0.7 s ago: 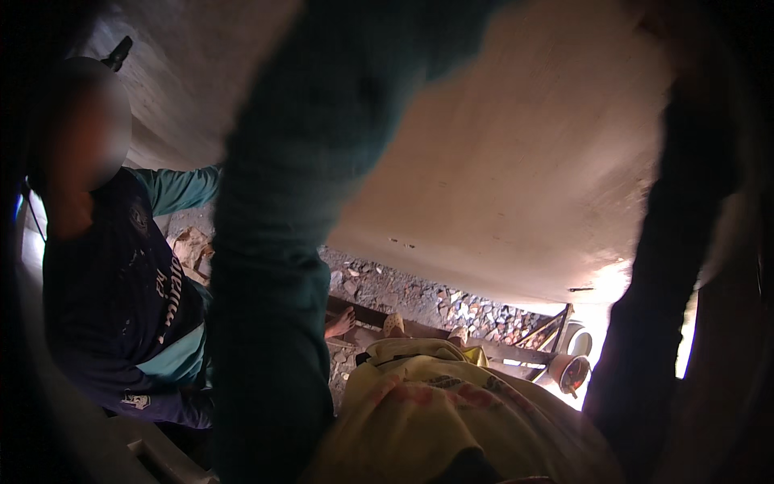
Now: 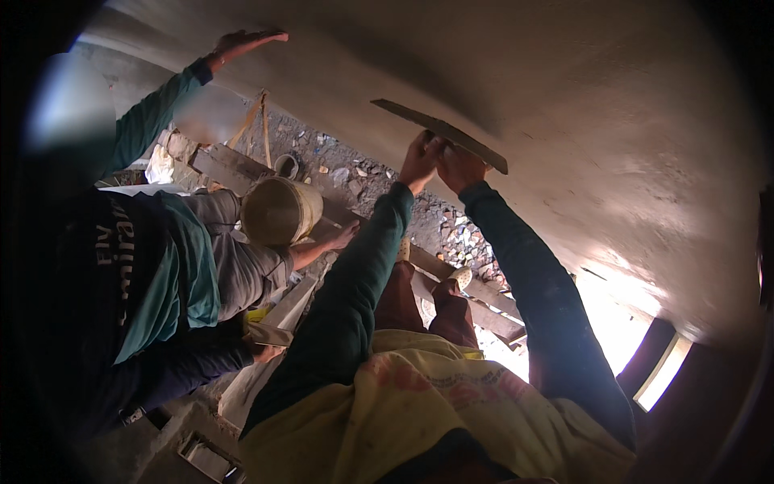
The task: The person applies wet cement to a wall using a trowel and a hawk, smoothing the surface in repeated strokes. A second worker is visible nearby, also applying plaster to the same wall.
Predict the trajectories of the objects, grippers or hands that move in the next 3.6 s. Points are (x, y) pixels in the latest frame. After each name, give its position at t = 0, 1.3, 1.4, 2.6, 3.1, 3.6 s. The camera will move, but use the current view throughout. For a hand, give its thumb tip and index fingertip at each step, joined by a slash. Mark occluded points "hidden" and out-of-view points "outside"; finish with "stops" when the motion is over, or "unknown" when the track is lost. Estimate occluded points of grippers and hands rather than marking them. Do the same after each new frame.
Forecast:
rectangular plastering trowel: (441, 132) (432, 115) (429, 124) hidden (410, 151) (414, 131)
left hand: (442, 139)/(446, 130) (433, 110)/(435, 107) (432, 122)/(435, 119) outside (372, 229)/(368, 236) (371, 220)/(370, 223)
right hand: (435, 152)/(440, 143) (424, 129)/(429, 117) (421, 140)/(426, 126) outside (404, 157)/(414, 154) (404, 143)/(417, 140)

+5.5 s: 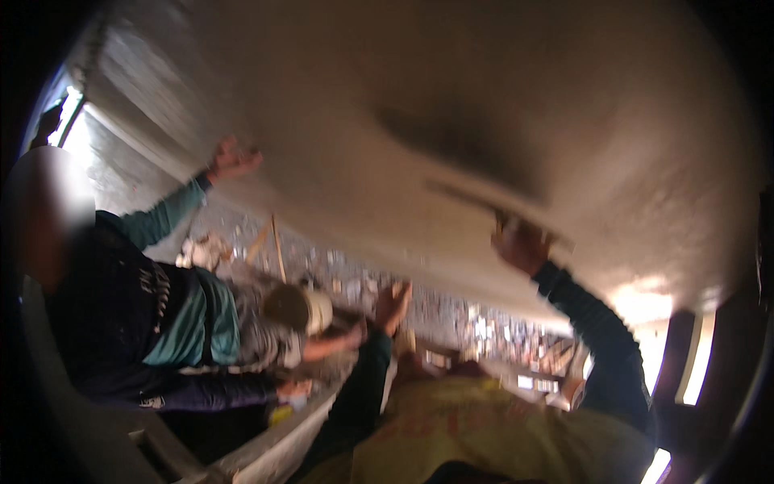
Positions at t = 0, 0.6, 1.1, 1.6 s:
rectangular plastering trowel: (501, 214) (605, 24) (592, 17) hidden
left hand: (406, 284)/(407, 290) (432, 263)/(433, 265) (412, 255)/(415, 258) (413, 245)/(413, 247)
right hand: (498, 231)/(508, 223) (606, 78)/(612, 56) (588, 60)/(598, 59) (662, 25)/(660, 39)

